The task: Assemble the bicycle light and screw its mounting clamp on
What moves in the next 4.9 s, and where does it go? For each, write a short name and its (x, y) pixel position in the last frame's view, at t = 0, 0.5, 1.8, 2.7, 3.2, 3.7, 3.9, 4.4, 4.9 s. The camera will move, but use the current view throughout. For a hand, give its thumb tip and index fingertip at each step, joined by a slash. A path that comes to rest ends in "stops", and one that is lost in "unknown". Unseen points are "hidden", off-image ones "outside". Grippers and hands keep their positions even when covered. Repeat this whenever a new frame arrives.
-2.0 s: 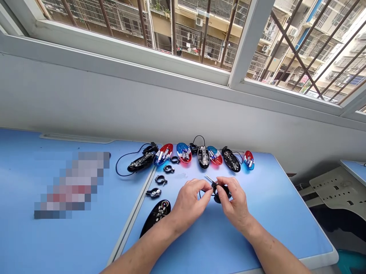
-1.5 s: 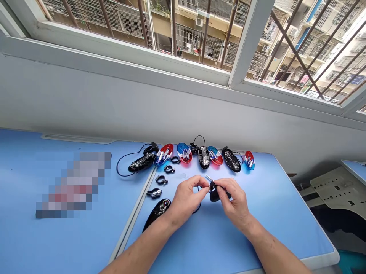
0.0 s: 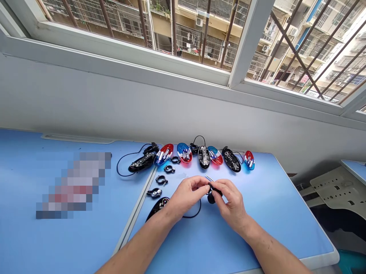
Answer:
left hand: (211, 187)/(214, 187) (209, 188)/(214, 186) (203, 192)/(213, 191) (203, 192)/(213, 186) (206, 187)/(210, 188) (210, 188)/(211, 187) (211, 189)/(213, 185) (207, 185)/(214, 184) (206, 189)/(213, 181)
right hand: (217, 191)/(209, 184) (216, 191)/(209, 185) (215, 192)/(207, 187) (214, 191)/(214, 180) (215, 191)/(216, 178) (216, 190)/(218, 179) (217, 190)/(219, 178) (216, 192)/(217, 180) (216, 192)/(215, 181)

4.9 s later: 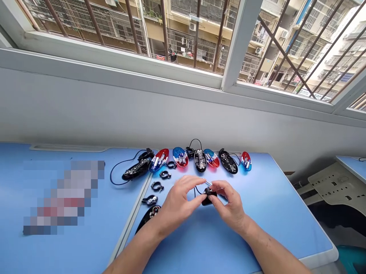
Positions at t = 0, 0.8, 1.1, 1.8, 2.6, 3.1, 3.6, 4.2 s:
black button switch with ring clamp: (208, 196) (208, 196) (207, 196) (205, 197) (200, 197) stops
black-handled screwdriver: (220, 193) (220, 193) (220, 193) (219, 191) (224, 187) (220, 188) stops
left hand: (202, 194)/(209, 185) (201, 194)/(209, 196) (199, 197)/(210, 194) (197, 196)/(205, 201) (191, 195)/(199, 202) (191, 194)/(199, 201) (191, 194)/(199, 201) (195, 197)/(202, 200)
right hand: (213, 196)/(211, 185) (212, 197)/(208, 187) (212, 197)/(207, 188) (221, 196)/(221, 193) (230, 189)/(227, 184) (227, 190)/(224, 186) stops

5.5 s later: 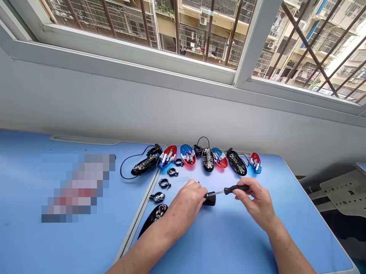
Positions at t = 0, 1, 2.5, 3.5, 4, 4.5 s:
right hand: (236, 190)/(236, 186) (235, 201)/(229, 195) (237, 196)/(234, 191) (241, 194)/(238, 191) (240, 197)/(236, 189) (238, 199)/(234, 183)

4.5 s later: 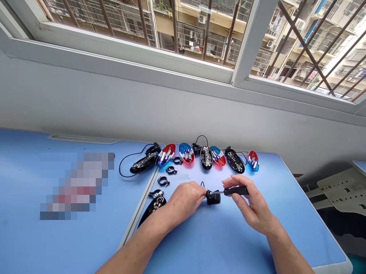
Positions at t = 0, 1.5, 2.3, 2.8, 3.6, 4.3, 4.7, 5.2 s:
right hand: (235, 196)/(231, 180) (241, 191)/(235, 180) (241, 190)/(236, 180) (238, 190)/(237, 175) (237, 188)/(239, 176) (235, 187)/(239, 179) (233, 185)/(241, 188) (241, 185)/(235, 175)

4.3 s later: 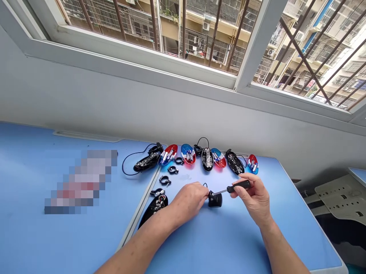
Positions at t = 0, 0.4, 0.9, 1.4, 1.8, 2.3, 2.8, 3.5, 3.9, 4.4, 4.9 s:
black-handled screwdriver: (231, 189) (232, 190) (233, 188) (232, 187) (231, 187) (231, 189) (229, 190) (223, 199) (221, 202) (221, 201) (223, 199)
left hand: (203, 195)/(204, 203) (202, 193)/(204, 203) (203, 194)/(203, 204) (203, 194)/(204, 204) (203, 194)/(204, 203) (203, 194)/(205, 204) (201, 199)/(206, 202) (204, 195)/(207, 199) (207, 194)/(206, 197) (206, 197)/(205, 196) (208, 202)/(211, 201)
right hand: (235, 187)/(239, 180) (234, 185)/(241, 189) (241, 185)/(235, 176) (234, 187)/(239, 180) (237, 189)/(235, 177) (233, 187)/(237, 186) (231, 189)/(235, 188) (224, 203)/(226, 198) (222, 207)/(223, 202) (222, 206)/(223, 200) (224, 202)/(225, 198)

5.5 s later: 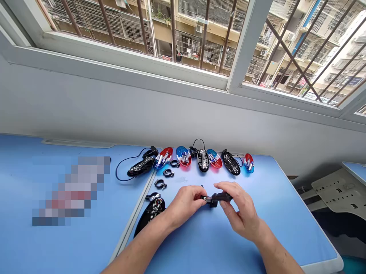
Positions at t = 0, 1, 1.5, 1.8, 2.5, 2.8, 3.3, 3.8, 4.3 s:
black button switch with ring clamp: (211, 202) (210, 204) (210, 204) (211, 205) (210, 205) (209, 202) (213, 205) (204, 186) (211, 202)
black-handled screwdriver: (218, 197) (215, 199) (215, 200) (215, 198) (215, 200) (216, 199) (231, 175) (217, 187) (212, 182)
left hand: (205, 203)/(208, 205) (205, 204)/(209, 206) (206, 205)/(208, 208) (206, 205)/(207, 210) (206, 205)/(208, 207) (206, 205)/(208, 207) (207, 208)/(207, 208) (199, 188)/(197, 188) (202, 204)/(203, 202)
right hand: (224, 202)/(217, 188) (216, 203)/(213, 192) (215, 204)/(213, 196) (216, 199)/(212, 188) (216, 205)/(214, 201) (216, 204)/(216, 201) (233, 177)/(235, 177) (224, 192)/(222, 191) (212, 210)/(212, 187)

